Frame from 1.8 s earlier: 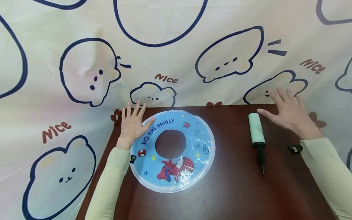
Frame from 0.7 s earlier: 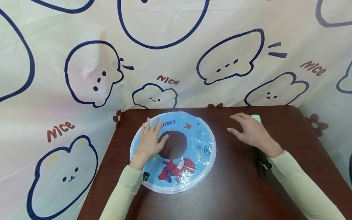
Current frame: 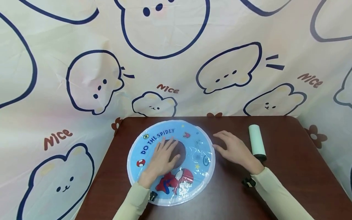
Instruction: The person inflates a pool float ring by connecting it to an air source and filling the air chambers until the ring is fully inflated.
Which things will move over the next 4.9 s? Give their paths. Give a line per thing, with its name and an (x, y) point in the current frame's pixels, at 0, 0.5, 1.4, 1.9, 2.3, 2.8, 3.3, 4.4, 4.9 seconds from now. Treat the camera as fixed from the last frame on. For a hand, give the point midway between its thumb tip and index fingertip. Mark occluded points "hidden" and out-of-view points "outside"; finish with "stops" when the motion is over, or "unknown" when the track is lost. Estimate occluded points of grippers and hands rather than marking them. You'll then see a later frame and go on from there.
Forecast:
left hand: (176, 148) (188, 162) (193, 166) (194, 167) (194, 167) (194, 167) (195, 168) (196, 166) (199, 168)
right hand: (211, 141) (199, 149) (192, 156) (193, 155) (193, 154) (197, 153) (200, 155) (234, 137) (252, 134)

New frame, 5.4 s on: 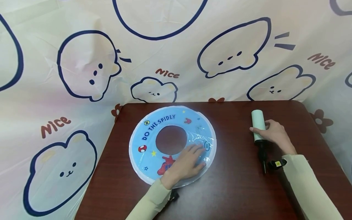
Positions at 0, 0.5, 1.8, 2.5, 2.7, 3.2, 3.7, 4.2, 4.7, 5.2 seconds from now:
mint green hand air pump: (260, 134) (258, 130) (259, 124) (249, 120) (246, 119) (237, 117) (231, 119) (230, 119) (230, 119) (226, 119)
left hand: (203, 156) (200, 157) (196, 155) (197, 153) (199, 148) (202, 138) (198, 139) stops
right hand: (256, 125) (257, 122) (255, 115) (246, 112) (243, 111) (235, 109) (229, 111) (228, 112) (228, 112) (222, 113)

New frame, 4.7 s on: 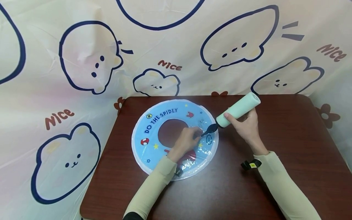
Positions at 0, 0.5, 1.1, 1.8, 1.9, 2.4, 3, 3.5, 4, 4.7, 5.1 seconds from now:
mint green hand air pump: (233, 114) (228, 113) (221, 113) (215, 116) (214, 116) (218, 115) (215, 117) (232, 117) (240, 123) (242, 130) (245, 134)
left hand: (199, 134) (199, 134) (199, 133) (199, 134) (199, 134) (199, 134) (198, 134) (201, 135) (214, 134) (217, 135) (219, 137)
right hand: (231, 107) (224, 107) (214, 111) (207, 117) (205, 117) (210, 115) (207, 117) (224, 113) (237, 118) (237, 125) (244, 131)

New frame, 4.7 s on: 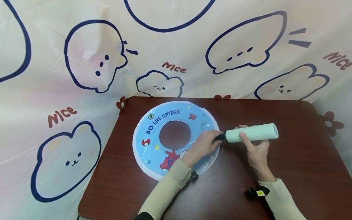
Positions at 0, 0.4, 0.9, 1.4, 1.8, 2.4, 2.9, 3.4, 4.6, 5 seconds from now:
mint green hand air pump: (245, 134) (248, 139) (248, 139) (248, 139) (248, 139) (249, 142) (252, 142) (258, 142) (261, 137) (250, 138)
right hand: (241, 129) (247, 136) (257, 133) (240, 139) (242, 134) (246, 142) (252, 142) (262, 143) (263, 139) (249, 136)

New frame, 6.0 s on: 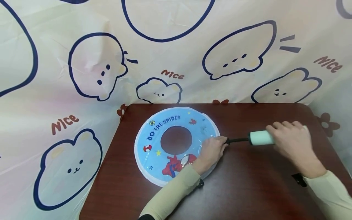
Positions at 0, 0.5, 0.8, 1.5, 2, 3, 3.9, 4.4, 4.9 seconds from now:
mint green hand air pump: (263, 137) (248, 140) (256, 139) (253, 141) (253, 140) (253, 139) (267, 137) (255, 137) (246, 138)
right hand: (269, 136) (248, 138) (261, 136) (255, 138) (255, 137) (253, 136) (274, 133) (253, 132) (242, 135)

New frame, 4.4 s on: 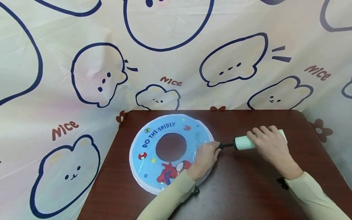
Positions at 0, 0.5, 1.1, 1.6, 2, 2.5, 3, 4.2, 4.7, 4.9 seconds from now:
mint green hand air pump: (251, 141) (243, 143) (253, 141) (259, 139) (246, 139) (243, 140) (257, 140) (240, 142) (252, 140) (258, 138)
right hand: (249, 137) (238, 140) (256, 139) (263, 136) (244, 135) (242, 137) (262, 136) (239, 138) (256, 135) (263, 134)

